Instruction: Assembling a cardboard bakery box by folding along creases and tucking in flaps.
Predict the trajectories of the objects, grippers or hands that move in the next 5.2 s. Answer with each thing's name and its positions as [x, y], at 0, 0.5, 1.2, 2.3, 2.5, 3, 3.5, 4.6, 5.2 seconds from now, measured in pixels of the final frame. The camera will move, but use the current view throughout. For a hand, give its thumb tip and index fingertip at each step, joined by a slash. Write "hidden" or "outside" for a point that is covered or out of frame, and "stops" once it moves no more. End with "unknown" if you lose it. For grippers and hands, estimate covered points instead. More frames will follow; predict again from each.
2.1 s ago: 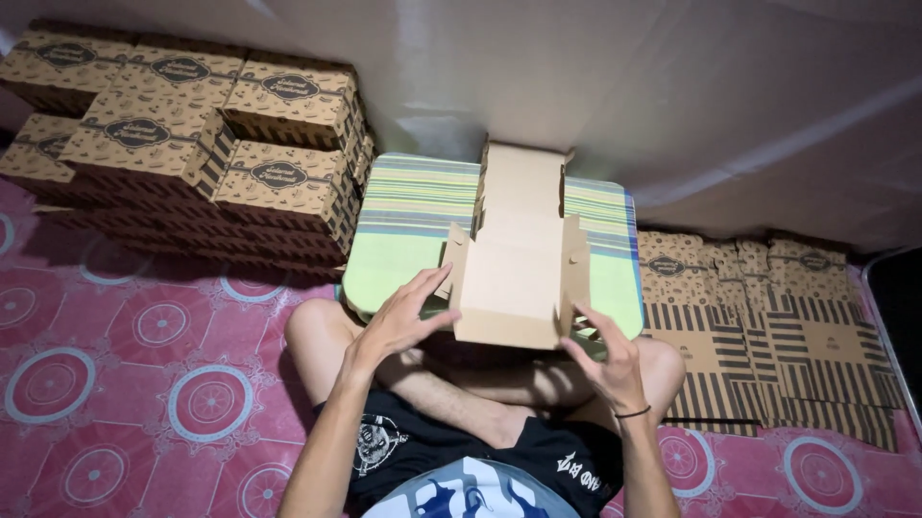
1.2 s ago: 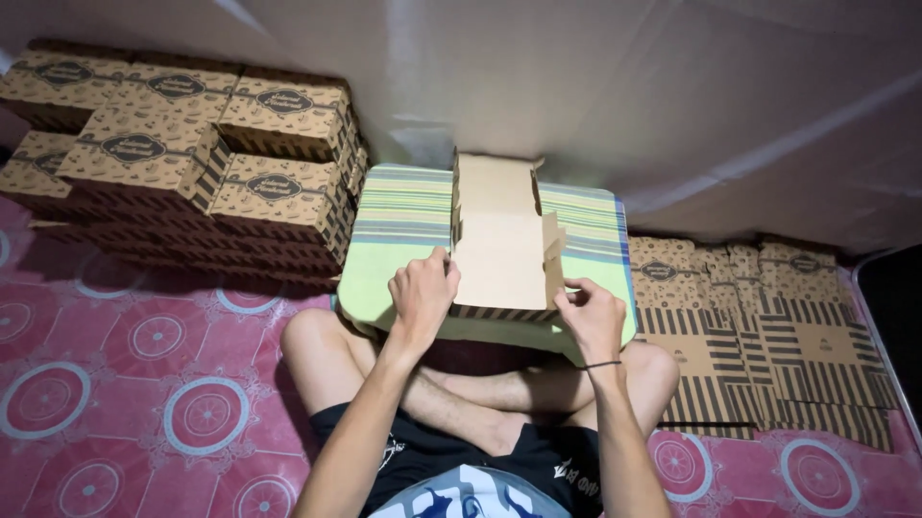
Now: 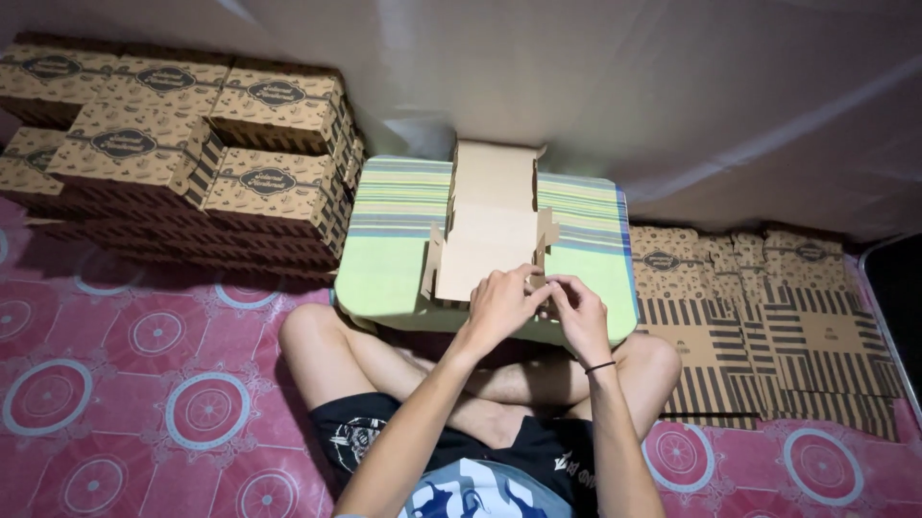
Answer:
left hand: [551, 287]/[542, 277] [538, 294]/[532, 281] [542, 294]/[536, 283] [544, 292]/[540, 280] [538, 289]/[542, 281] [503, 276]/[522, 267] [453, 287]/[425, 259] [425, 289]/[424, 272] [447, 295]/[431, 276]
right hand: [550, 287]/[544, 280] [567, 297]/[571, 275] [546, 297]/[568, 274] [554, 296]/[561, 284] [552, 295]/[555, 285] [553, 295]/[558, 289] [554, 296]/[557, 294] [456, 290]/[457, 289] [461, 297]/[455, 291]

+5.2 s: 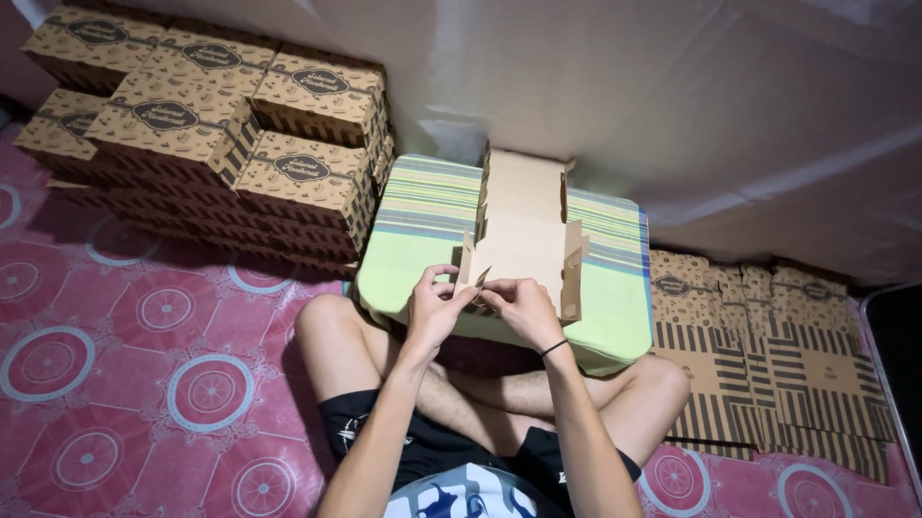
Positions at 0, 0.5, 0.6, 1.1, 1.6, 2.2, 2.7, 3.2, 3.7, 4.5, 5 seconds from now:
left hand: [474, 293]/[459, 273] [477, 294]/[463, 275] [476, 294]/[463, 272] [472, 291]/[462, 278] [480, 287]/[471, 274] [479, 291]/[477, 259] [465, 281]/[468, 251] [466, 284]/[470, 260] [477, 286]/[466, 235] [479, 261]/[494, 216] [485, 255]/[485, 232]
right hand: [488, 296]/[481, 290] [485, 296]/[482, 291] [484, 295]/[482, 291] [485, 291]/[482, 292] [482, 297]/[481, 290] [494, 294]/[489, 281] [577, 303]/[582, 304] [575, 309]/[580, 304] [565, 292]/[594, 268] [580, 276]/[582, 224] [579, 272]/[582, 227]

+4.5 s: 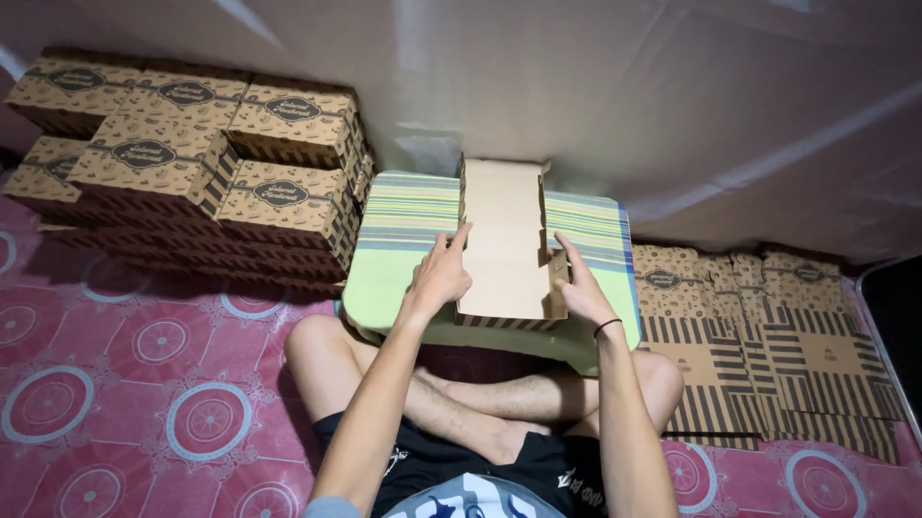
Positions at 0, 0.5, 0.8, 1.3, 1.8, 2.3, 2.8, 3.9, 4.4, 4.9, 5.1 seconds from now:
left hand: [457, 273]/[469, 227] [461, 267]/[460, 244] [464, 267]/[457, 245] [470, 246]/[461, 239] [462, 244]/[475, 211] [487, 237]/[490, 250] [504, 243]/[504, 252] [489, 255]/[486, 247] [562, 260]/[556, 267] [552, 259]/[557, 263] [550, 258]/[554, 261]
right hand: [557, 279]/[555, 228] [556, 275]/[555, 230] [546, 274]/[551, 247] [548, 258]/[572, 215] [543, 269]/[533, 240] [527, 251]/[513, 240] [537, 252]/[524, 241] [557, 254]/[564, 244] [568, 265]/[564, 254] [576, 273]/[575, 252] [556, 265]/[568, 254]

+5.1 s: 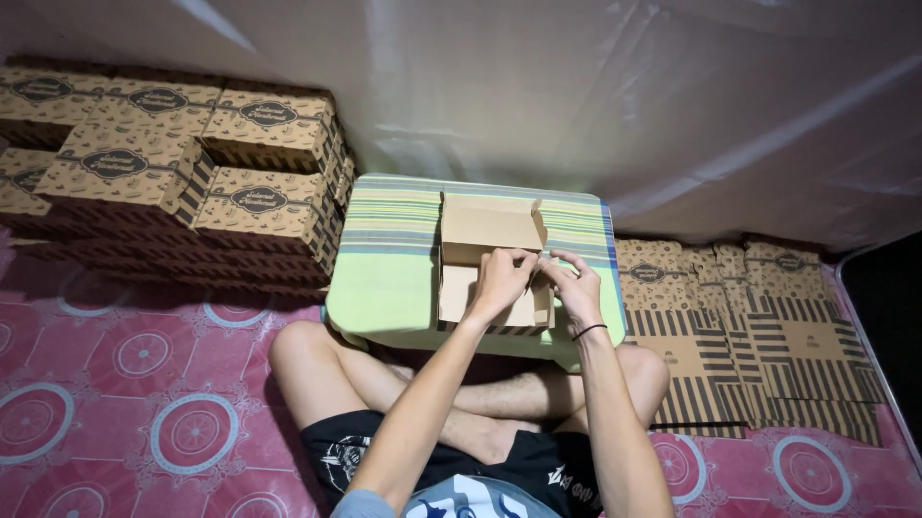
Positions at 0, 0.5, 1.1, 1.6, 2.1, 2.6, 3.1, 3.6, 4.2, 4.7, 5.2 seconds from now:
left hand: [533, 257]/[537, 259] [537, 264]/[539, 263] [537, 267]/[538, 266] [527, 275]/[526, 272] [454, 240]/[445, 229] [441, 259]/[438, 246] [442, 264]/[438, 248] [442, 269]/[434, 243] [434, 272]/[424, 253] [444, 267]/[424, 259] [449, 269]/[429, 260]
right hand: [539, 263]/[552, 252] [542, 265]/[553, 254] [552, 264]/[560, 256] [530, 266]/[548, 252] [536, 262]/[548, 270] [539, 269]/[544, 279] [534, 269]/[546, 279] [431, 258]/[443, 269] [449, 266]/[446, 265] [452, 264]/[450, 270] [455, 262]/[451, 268]

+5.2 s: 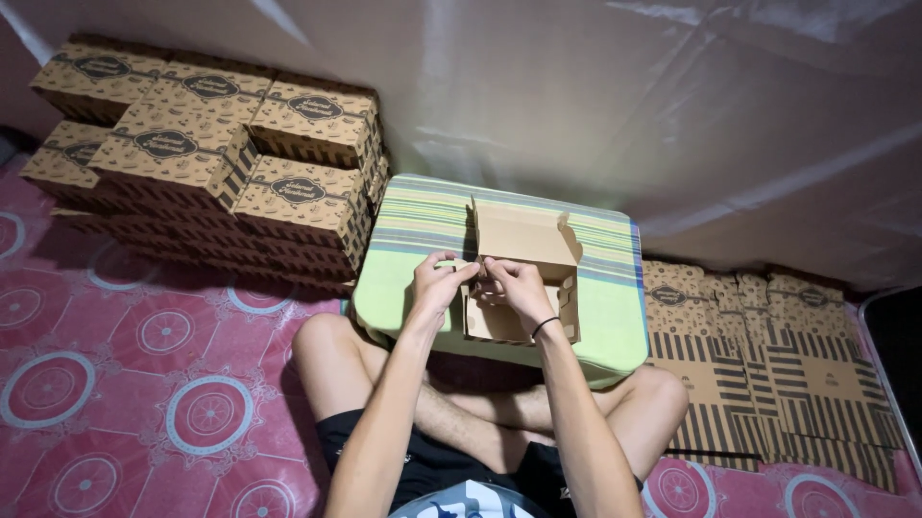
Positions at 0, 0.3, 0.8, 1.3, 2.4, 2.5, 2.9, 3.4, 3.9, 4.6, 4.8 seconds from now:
left hand: [479, 268]/[459, 258] [481, 267]/[462, 256] [478, 270]/[461, 260] [475, 267]/[460, 256] [472, 271]/[457, 255] [470, 271]/[462, 255] [474, 266]/[468, 245] [468, 262]/[467, 238] [473, 271]/[464, 229] [473, 280]/[472, 278] [483, 276]/[473, 275]
right hand: [487, 261]/[481, 267] [480, 265]/[478, 265] [483, 269]/[481, 269] [479, 273]/[481, 269] [484, 273]/[484, 272] [483, 272]/[484, 273] [487, 274]/[483, 271] [595, 253]/[590, 244] [571, 281]/[571, 294] [570, 276]/[575, 287] [560, 274]/[568, 289]

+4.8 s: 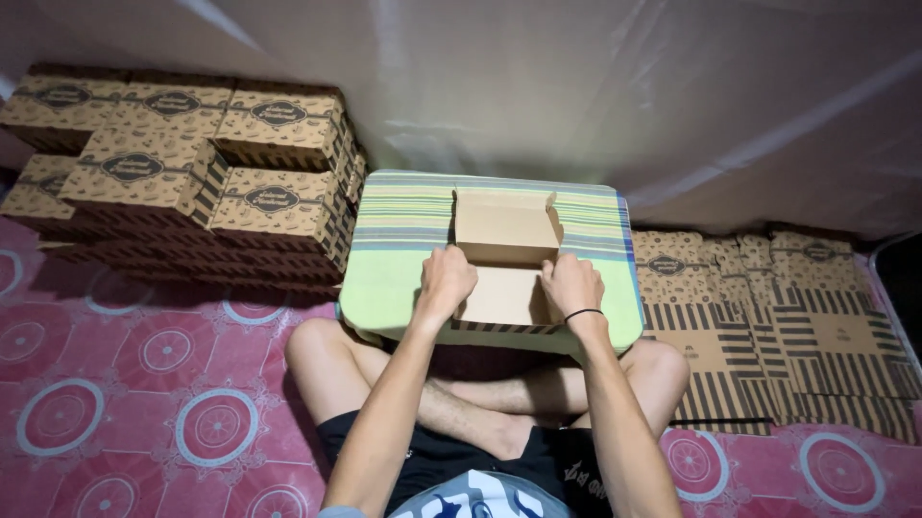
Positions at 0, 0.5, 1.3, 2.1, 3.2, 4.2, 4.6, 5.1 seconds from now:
left hand: [467, 273]/[459, 273] [466, 253]/[456, 235] [460, 193]/[437, 168] [451, 199]/[459, 173] [458, 217]/[463, 212] [454, 223]/[462, 209] [453, 223]/[457, 198] [455, 224]/[458, 200]
right hand: [546, 263]/[556, 277] [536, 252]/[551, 243] [571, 225]/[599, 193] [596, 214]/[604, 180] [583, 216]/[590, 208] [582, 229]/[587, 215] stops

